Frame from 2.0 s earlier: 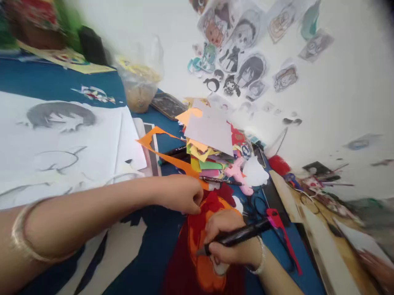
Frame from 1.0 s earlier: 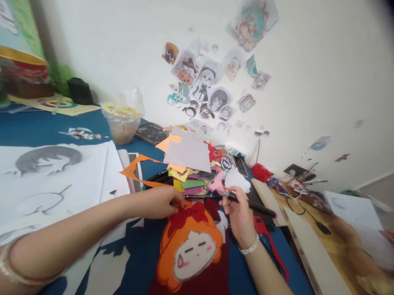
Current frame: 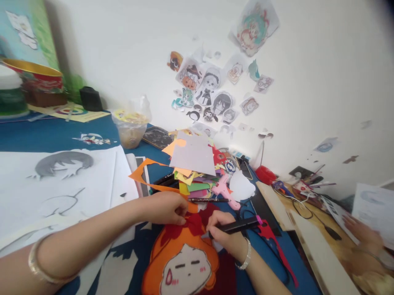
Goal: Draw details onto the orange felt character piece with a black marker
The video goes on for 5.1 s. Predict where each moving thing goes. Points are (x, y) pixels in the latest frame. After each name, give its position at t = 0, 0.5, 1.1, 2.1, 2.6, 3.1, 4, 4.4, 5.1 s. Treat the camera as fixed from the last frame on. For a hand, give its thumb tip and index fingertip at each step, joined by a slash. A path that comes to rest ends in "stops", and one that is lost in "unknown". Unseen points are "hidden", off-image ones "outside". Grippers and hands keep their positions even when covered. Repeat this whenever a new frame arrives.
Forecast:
black marker with pink end: (234, 227) (234, 229) (235, 229) (235, 226) (237, 226) (241, 220) (235, 223) (237, 223) (238, 220)
left hand: (185, 221)/(180, 223) (192, 229)/(179, 223) (192, 229)/(178, 223) (193, 227)/(179, 221) (193, 228)/(179, 222) (188, 230)/(176, 227) stops
right hand: (212, 228)/(214, 235) (210, 228)/(213, 236) (211, 231)/(214, 237) (214, 232)/(218, 239) (216, 235)/(219, 241) (218, 221)/(219, 228) (214, 220)/(213, 226) (214, 220)/(214, 228) (215, 221)/(216, 229)

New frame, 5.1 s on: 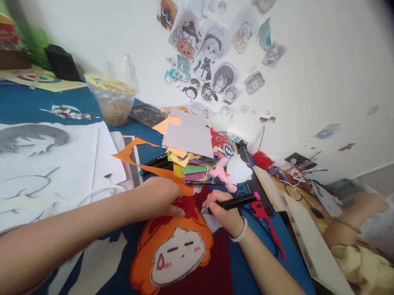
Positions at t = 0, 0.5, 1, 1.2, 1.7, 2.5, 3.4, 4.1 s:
black marker with pink end: (234, 202) (234, 203) (234, 201) (239, 199) (229, 221) (229, 227) (230, 223) (234, 211)
orange felt character head with red bow: (174, 245) (174, 245) (173, 244) (171, 242) (166, 241) stops
right hand: (210, 204)/(210, 211) (210, 207)/(213, 215) (211, 212)/(215, 218) (214, 208)/(216, 214) (203, 240)/(208, 247) (202, 247)/(210, 252) (206, 241)/(216, 244) (209, 228)/(214, 235)

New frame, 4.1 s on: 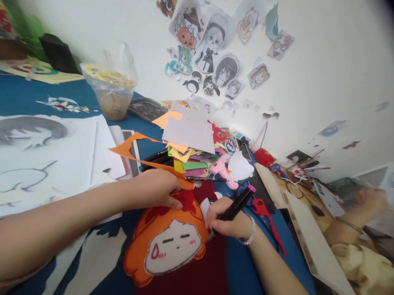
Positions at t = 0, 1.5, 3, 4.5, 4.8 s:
right hand: (210, 225)/(215, 232) (210, 224)/(216, 231) (211, 222)/(217, 228) (211, 210)/(215, 218) (211, 207)/(213, 214)

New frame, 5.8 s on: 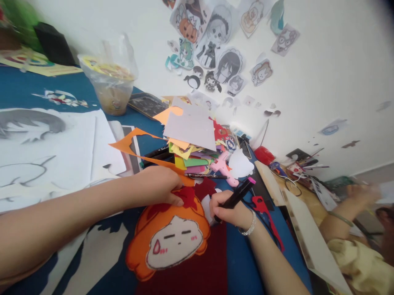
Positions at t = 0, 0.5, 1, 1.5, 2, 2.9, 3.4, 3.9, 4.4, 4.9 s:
black marker with pink end: (236, 197) (235, 198) (235, 198) (237, 197) (237, 197) (227, 206) (228, 207) (228, 206) (232, 204) (235, 201)
right hand: (213, 211)/(218, 218) (213, 213)/(218, 219) (213, 214)/(219, 220) (211, 205)/(215, 212) (211, 205)/(213, 210) (203, 207)/(201, 205) (202, 208)/(199, 207) (202, 208)/(198, 208) (205, 206)/(201, 209) (207, 206)/(209, 214)

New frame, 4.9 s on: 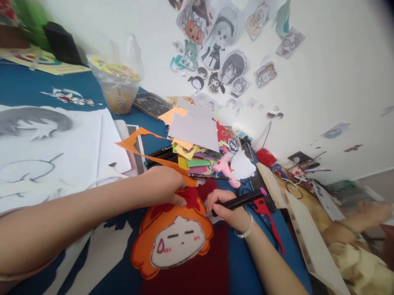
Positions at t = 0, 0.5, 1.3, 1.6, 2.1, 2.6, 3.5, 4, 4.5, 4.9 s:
black marker with pink end: (238, 202) (251, 189) (241, 199) (251, 197) (253, 191) (252, 190) (239, 188) (232, 188) stops
orange felt character head with red bow: (174, 231) (175, 232) (192, 202) (203, 184) (210, 166) (213, 168) (194, 196) (183, 213) stops
left hand: (184, 202)/(172, 199) (195, 188)/(171, 195) (197, 166)/(187, 173) (196, 162)/(177, 168) (193, 163)/(184, 167) (196, 168)/(182, 171) unknown
right hand: (210, 206)/(212, 214) (239, 178)/(228, 184) (219, 187)/(216, 174) (229, 180)/(232, 172) (240, 172)/(239, 164) (239, 172)/(240, 165) (217, 185)/(222, 189) (213, 187)/(218, 193) stops

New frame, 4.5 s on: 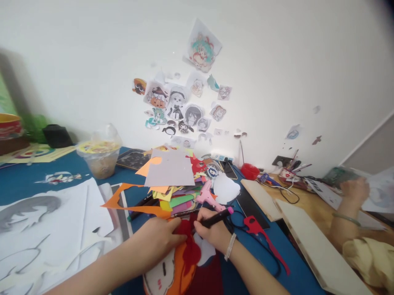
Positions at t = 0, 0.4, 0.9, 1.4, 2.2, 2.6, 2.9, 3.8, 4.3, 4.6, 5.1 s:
black marker with pink end: (215, 220) (214, 218) (214, 219) (216, 221) (214, 219) (228, 209) (229, 213) (229, 207) (231, 209) (234, 209) (241, 215)
orange felt character head with red bow: (172, 262) (172, 264) (173, 263) (173, 263) (172, 263) (168, 258) (171, 263) (158, 171) (169, 186) (181, 191) (191, 239)
left hand: (174, 241)/(183, 241) (174, 240)/(182, 240) (174, 240)/(184, 239) (174, 239)/(185, 240) (173, 240)/(185, 239) (166, 223)/(161, 227) (165, 233)/(170, 231) (135, 169)/(137, 172) (152, 181)/(148, 182) (160, 188)/(161, 184) (168, 235)/(168, 231)
right hand: (197, 223)/(203, 228) (197, 224)/(204, 228) (197, 227)/(204, 230) (197, 224)/(203, 228) (197, 226)/(204, 230) (208, 204)/(208, 209) (211, 200)/(208, 198) (214, 195)/(207, 199) (212, 196)/(208, 196) (217, 194)/(212, 194) (220, 198)/(214, 198)

